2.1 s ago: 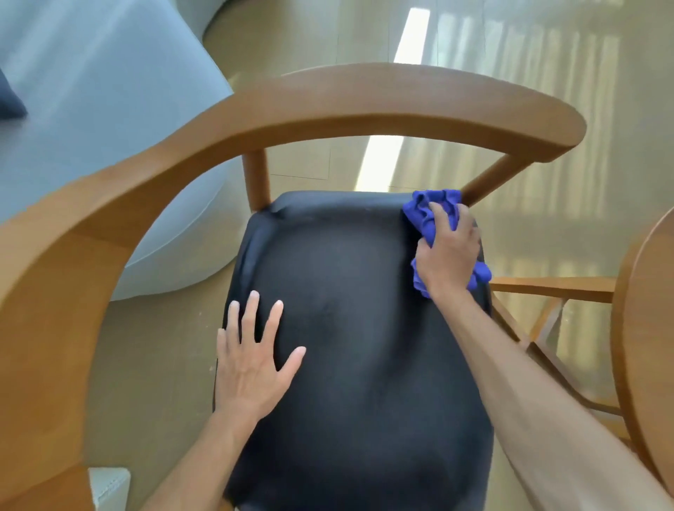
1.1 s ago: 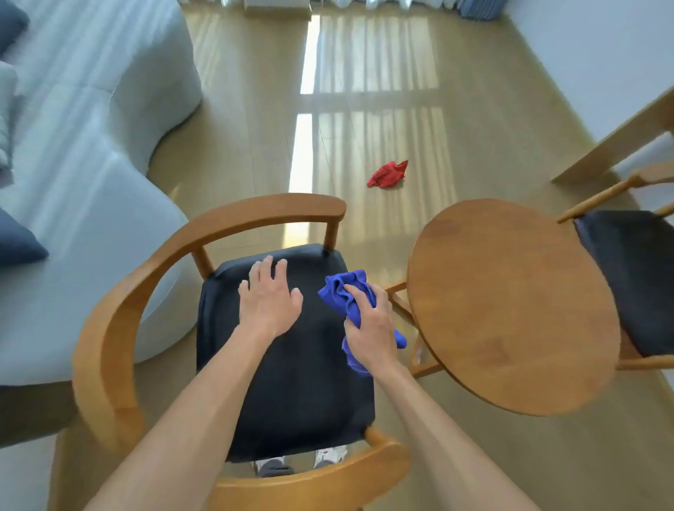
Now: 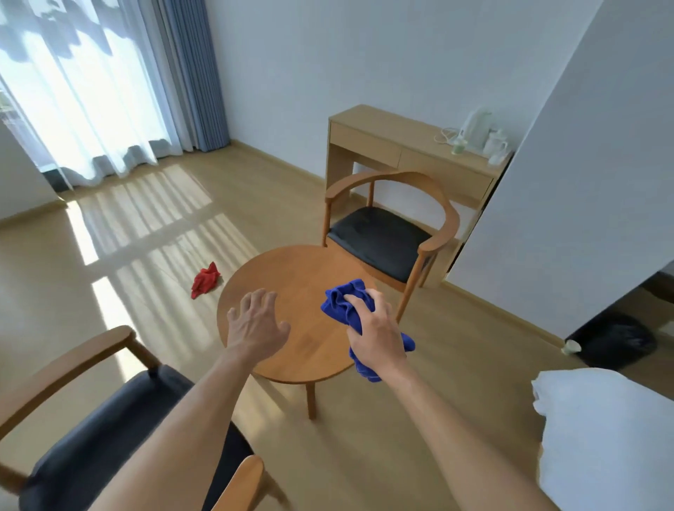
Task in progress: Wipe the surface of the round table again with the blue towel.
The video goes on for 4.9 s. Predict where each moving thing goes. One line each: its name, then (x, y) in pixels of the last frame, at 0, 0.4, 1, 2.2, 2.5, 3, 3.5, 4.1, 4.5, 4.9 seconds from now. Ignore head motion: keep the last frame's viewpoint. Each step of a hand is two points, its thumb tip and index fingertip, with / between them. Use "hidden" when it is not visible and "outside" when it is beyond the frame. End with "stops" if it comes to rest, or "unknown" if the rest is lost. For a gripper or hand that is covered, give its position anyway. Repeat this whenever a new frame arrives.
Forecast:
blue towel: (361, 322) (445, 288) (418, 247) (324, 279) (323, 286) (304, 297) (261, 294) (241, 286) (311, 245) (273, 296)
left hand: (286, 319)/(274, 289) (381, 282)/(365, 255) (367, 244)/(350, 226) (302, 294)/(284, 290) (306, 313)/(293, 312) (285, 320)/(270, 321) (278, 322)/(262, 322) (278, 322)/(261, 321) (277, 321)/(261, 318) (268, 306)/(253, 310)
right hand: (352, 323)/(349, 295) (436, 288)/(433, 265) (411, 251)/(406, 233) (320, 286)/(311, 274) (320, 296)/(311, 284) (312, 303)/(296, 301) (260, 302)/(249, 292) (236, 293)/(226, 282) (305, 247)/(304, 237) (269, 291)/(263, 283)

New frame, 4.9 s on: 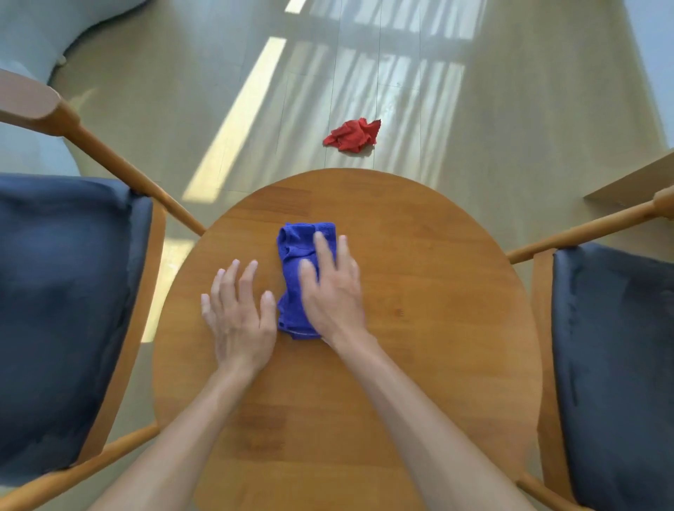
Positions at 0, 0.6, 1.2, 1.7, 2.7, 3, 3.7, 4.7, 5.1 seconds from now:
blue towel: (305, 279) (325, 264) (356, 343) (284, 433) (375, 479) (422, 509) (504, 389) (414, 250) (468, 275)
left hand: (268, 292)/(255, 264) (340, 278)/(337, 239) (376, 372)/(374, 328) (311, 455)/(298, 413) (245, 425)/(233, 386) (249, 428)/(234, 391) (307, 349)/(294, 314) (294, 346)/(291, 311) (294, 347)/(291, 309)
right hand: (305, 266)/(321, 237) (418, 314)/(434, 290) (419, 317)/(436, 292) (417, 317)/(434, 290) (314, 488)/(340, 437) (409, 506)/(389, 486) (481, 393)/(486, 359) (389, 241)/(417, 214) (449, 282)/(457, 249)

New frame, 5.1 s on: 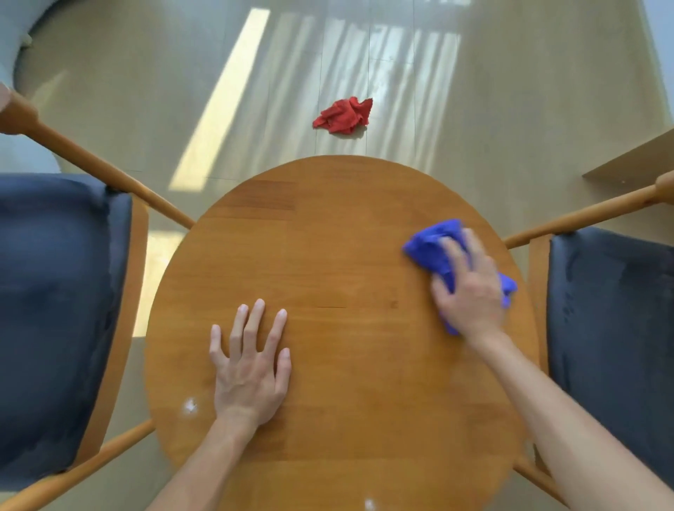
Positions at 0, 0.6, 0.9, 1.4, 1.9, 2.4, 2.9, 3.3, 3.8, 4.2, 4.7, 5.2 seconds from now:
blue towel: (458, 269) (342, 259) (461, 327) (327, 391) (213, 402) (334, 499) (300, 431) (419, 482) (458, 443) (413, 493) hidden hidden
left hand: (282, 348)/(278, 309) (279, 346)/(275, 308) (278, 344)/(274, 307) (365, 395)/(337, 345) (230, 407)/(229, 352) outside/(377, 473) (324, 453)/(316, 392) (312, 430)/(308, 388) (279, 429)/(274, 390) outside/(400, 458) unknown
right hand: (439, 276)/(447, 241) (339, 284)/(324, 245) (434, 325)/(471, 303) (437, 377)/(443, 346) (445, 386)/(446, 350) (444, 385)/(448, 350) (442, 385)/(446, 349) (367, 465)/(405, 424) (422, 427)/(445, 385) (396, 483)/(448, 393) unknown

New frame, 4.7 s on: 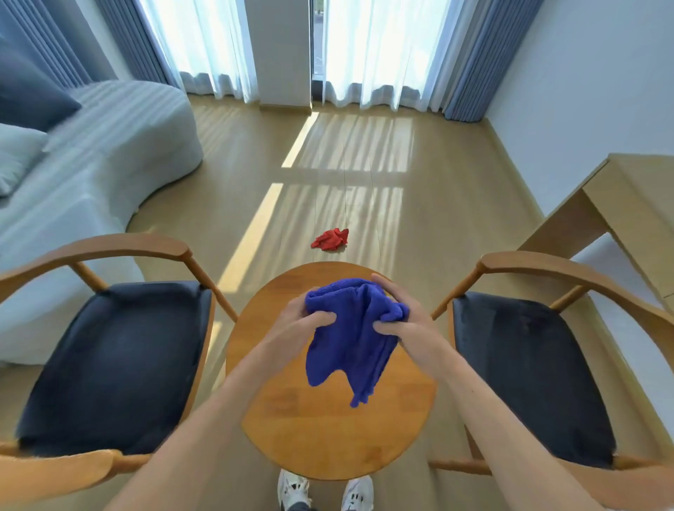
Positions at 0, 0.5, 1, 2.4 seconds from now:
blue towel: (352, 335) (356, 320) (358, 319) (339, 383)
left hand: (335, 315)/(342, 305) (313, 290)/(319, 286) (320, 293)/(334, 282) (303, 360)/(304, 356)
right hand: (374, 327)/(368, 275) (386, 307)/(380, 294) (393, 307)/(382, 300) (371, 355)/(357, 354)

